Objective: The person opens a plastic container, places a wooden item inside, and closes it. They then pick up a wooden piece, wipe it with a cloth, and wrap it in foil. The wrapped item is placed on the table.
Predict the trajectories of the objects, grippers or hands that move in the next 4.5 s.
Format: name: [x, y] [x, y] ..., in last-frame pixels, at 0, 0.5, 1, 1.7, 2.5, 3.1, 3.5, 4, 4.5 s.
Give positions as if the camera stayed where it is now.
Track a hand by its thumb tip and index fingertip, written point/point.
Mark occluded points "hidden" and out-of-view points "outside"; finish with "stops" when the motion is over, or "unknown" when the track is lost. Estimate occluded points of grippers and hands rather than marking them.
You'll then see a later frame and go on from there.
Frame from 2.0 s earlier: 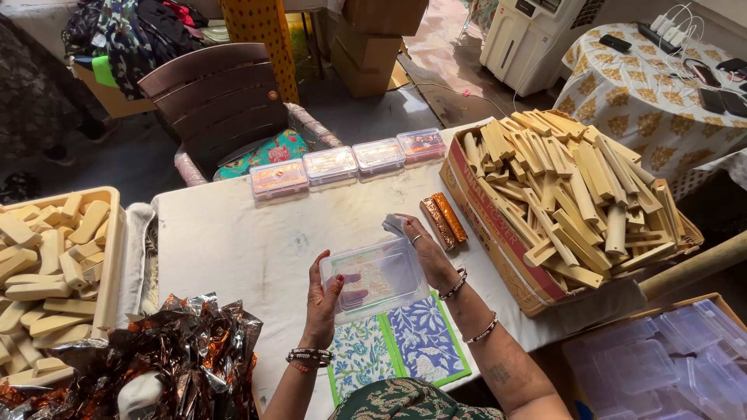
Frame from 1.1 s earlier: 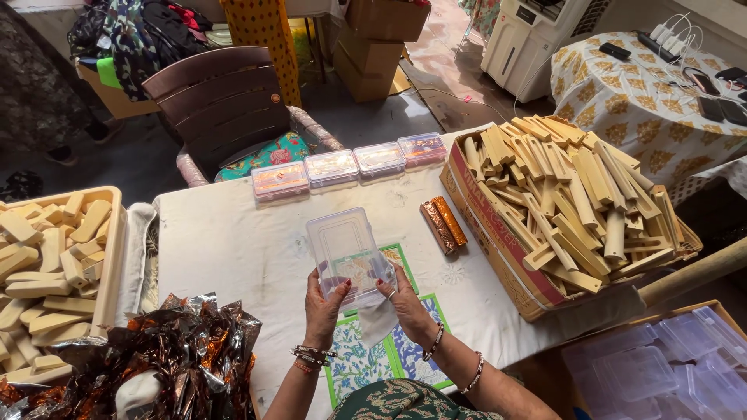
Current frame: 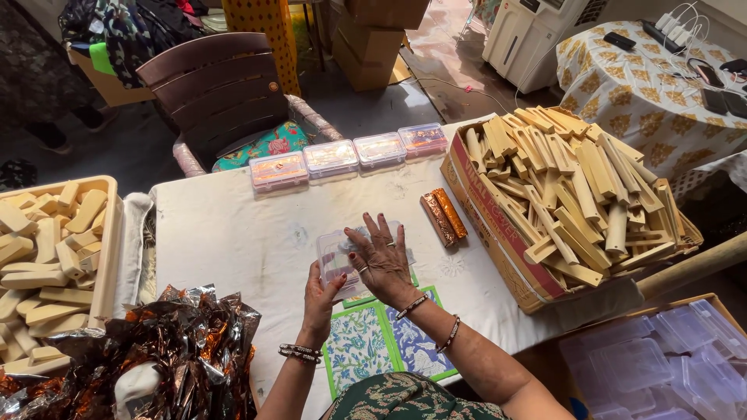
clear plastic hinged container: [353, 261] [351, 250] [367, 263] [363, 278] [367, 250] [363, 270] [355, 264] [354, 269] [352, 258]
white wiping cloth: [369, 234] [392, 281] [408, 227] [379, 229] [437, 301] stops
left hand: [343, 277]/[336, 259] [328, 266]/[326, 254] [345, 278]/[344, 262] [349, 287]/[343, 269] [364, 284]/[348, 268] [351, 279]/[342, 246] [363, 274]/[312, 250] [369, 278]/[312, 257] [382, 280]/[319, 247]
right hand: [349, 257]/[346, 231] [400, 237]/[387, 228] [406, 224]/[405, 222] [372, 236]/[371, 217] [385, 276]/[377, 265] [396, 267]/[383, 269] [376, 287]/[382, 267] [388, 276]/[388, 267] [367, 263]/[375, 247]

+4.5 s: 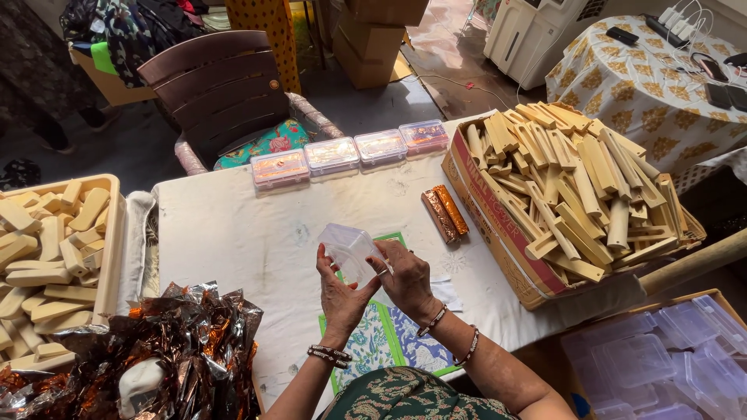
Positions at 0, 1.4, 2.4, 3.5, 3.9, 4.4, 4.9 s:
clear plastic hinged container: [354, 254] [374, 270] [345, 295] stops
white wiping cloth: [446, 294] [446, 294] [413, 282] [445, 271] stops
dark copper foil-wrapped piece: [439, 217] [439, 217] [439, 217] [440, 198] [437, 197] [431, 199] [424, 207]
left hand: [384, 276]/[320, 244] [356, 306]/[347, 242] [306, 271]/[319, 273] [304, 296]/[301, 290] stops
right hand: [369, 259]/[376, 243] [425, 242]/[405, 249] [416, 302]/[414, 282] [444, 234]/[452, 223] [440, 233]/[452, 222] [436, 233]/[444, 223] [430, 233]/[436, 228]

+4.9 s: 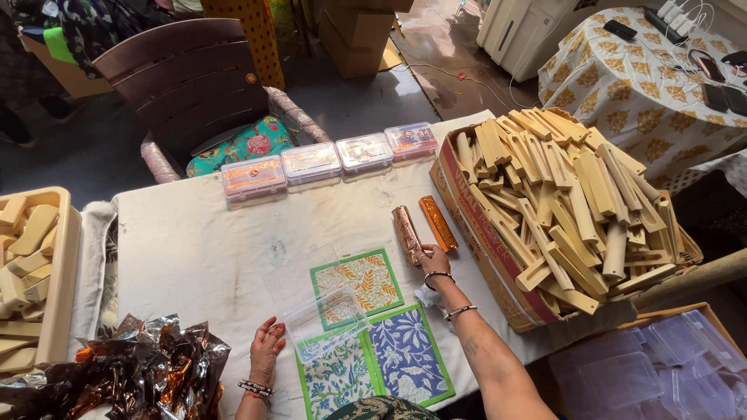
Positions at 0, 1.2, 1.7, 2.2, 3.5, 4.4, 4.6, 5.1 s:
clear plastic hinged container: [320, 315] [320, 315] [320, 315] [320, 315] [331, 325] [335, 277] stops
dark copper foil-wrapped piece: [407, 234] [341, 324] [329, 314] [333, 320] [337, 325] [337, 294] stops
left hand: [278, 327]/[275, 317] [301, 306]/[303, 302] [306, 317]/[292, 282] [305, 319]/[306, 308] [306, 356]/[299, 334] [310, 307]/[300, 287] stops
right hand: [415, 253]/[422, 246] [382, 300]/[371, 304] [377, 320]/[370, 288] [379, 301]/[371, 288] [362, 306]/[363, 308] [360, 282]/[373, 278] stops

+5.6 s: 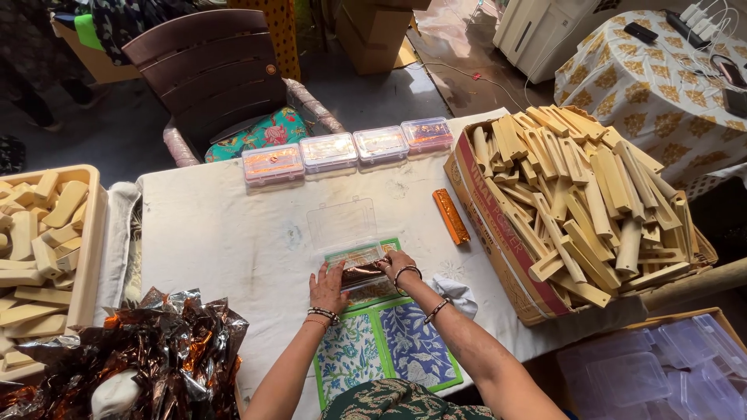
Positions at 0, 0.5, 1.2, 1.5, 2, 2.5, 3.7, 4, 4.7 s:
orange foil-wrapped piece: [451, 217] [451, 217] [451, 217] [451, 217] [448, 210] [436, 219] [370, 274] [365, 268] [364, 265]
left hand: [346, 293]/[343, 259] [344, 292]/[345, 273] [344, 293]/[344, 273] [332, 299]/[323, 279] [322, 305]/[312, 297] [320, 306]/[311, 299] [331, 260]/[335, 260] [332, 266]/[329, 260] [328, 267]/[329, 264]
right hand: [379, 263]/[386, 259] [377, 267]/[384, 265] [377, 271]/[389, 255] [414, 245]/[423, 243] [447, 232]/[465, 213] [439, 232]/[449, 228] [413, 258]/[396, 260] [402, 282]/[394, 257] [395, 270]/[389, 255]

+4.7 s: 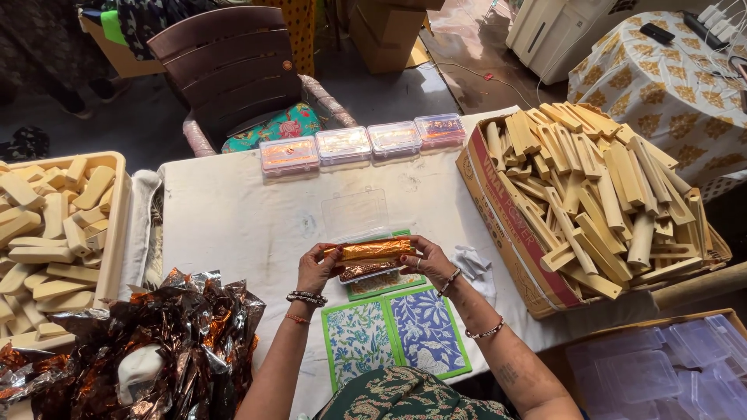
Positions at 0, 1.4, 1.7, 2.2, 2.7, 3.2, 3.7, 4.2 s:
clear plastic hinged container: [365, 262] [365, 262] [365, 262] [360, 248] [362, 251] [363, 251] [362, 251] [361, 258]
left hand: [340, 250]/[340, 248] [321, 291]/[321, 288] [319, 290]/[320, 286] [340, 278]/[330, 261] [343, 279]/[332, 263] [343, 280]/[333, 262] [344, 281]/[334, 264] [332, 266]/[333, 268]
right hand: [404, 253]/[398, 240] [385, 241]/[397, 239] [385, 241]/[396, 242] [383, 244]/[393, 246] [387, 247]/[397, 248] [381, 254]/[391, 228] [362, 220]/[369, 185] [372, 268]/[375, 255]

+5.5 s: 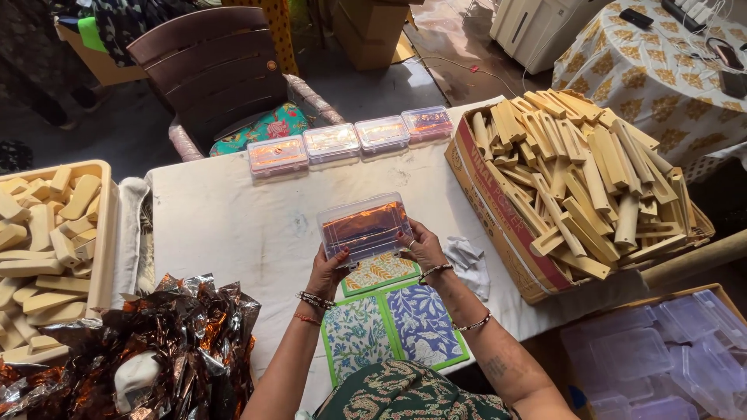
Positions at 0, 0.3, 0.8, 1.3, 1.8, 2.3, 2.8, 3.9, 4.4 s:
clear plastic hinged container: [365, 230] [357, 258] [357, 297] [359, 299] [370, 266] [350, 256] [351, 259] [361, 250] [361, 260]
white wiping cloth: [468, 264] [468, 264] [457, 250] [473, 275] [355, 267] [374, 221] [368, 216] [390, 234] [393, 246]
dark copper foil-wrapped piece: [368, 239] [361, 266] [360, 305] [361, 307] [359, 288] [357, 264] [356, 269] [373, 246] [369, 251]
orange foil-wrapped piece: [364, 220] [356, 249] [355, 290] [357, 290] [385, 252] [343, 245] [343, 249] [348, 248] [356, 269]
left hand: [347, 249]/[343, 235] [334, 262]/[336, 255] [339, 298]/[338, 293] [340, 299]/[340, 293] [348, 268]/[347, 266] [338, 251]/[335, 244] [336, 246]/[337, 240] [359, 267]/[359, 254] [329, 246]/[315, 233]
right hand: [399, 234]/[400, 220] [409, 242]/[403, 235] [457, 264]/[456, 252] [465, 283]/[475, 278] [362, 274]/[358, 261] [374, 228]/[372, 206] [361, 232]/[365, 206] [399, 235]/[385, 227] [394, 260]/[388, 235]

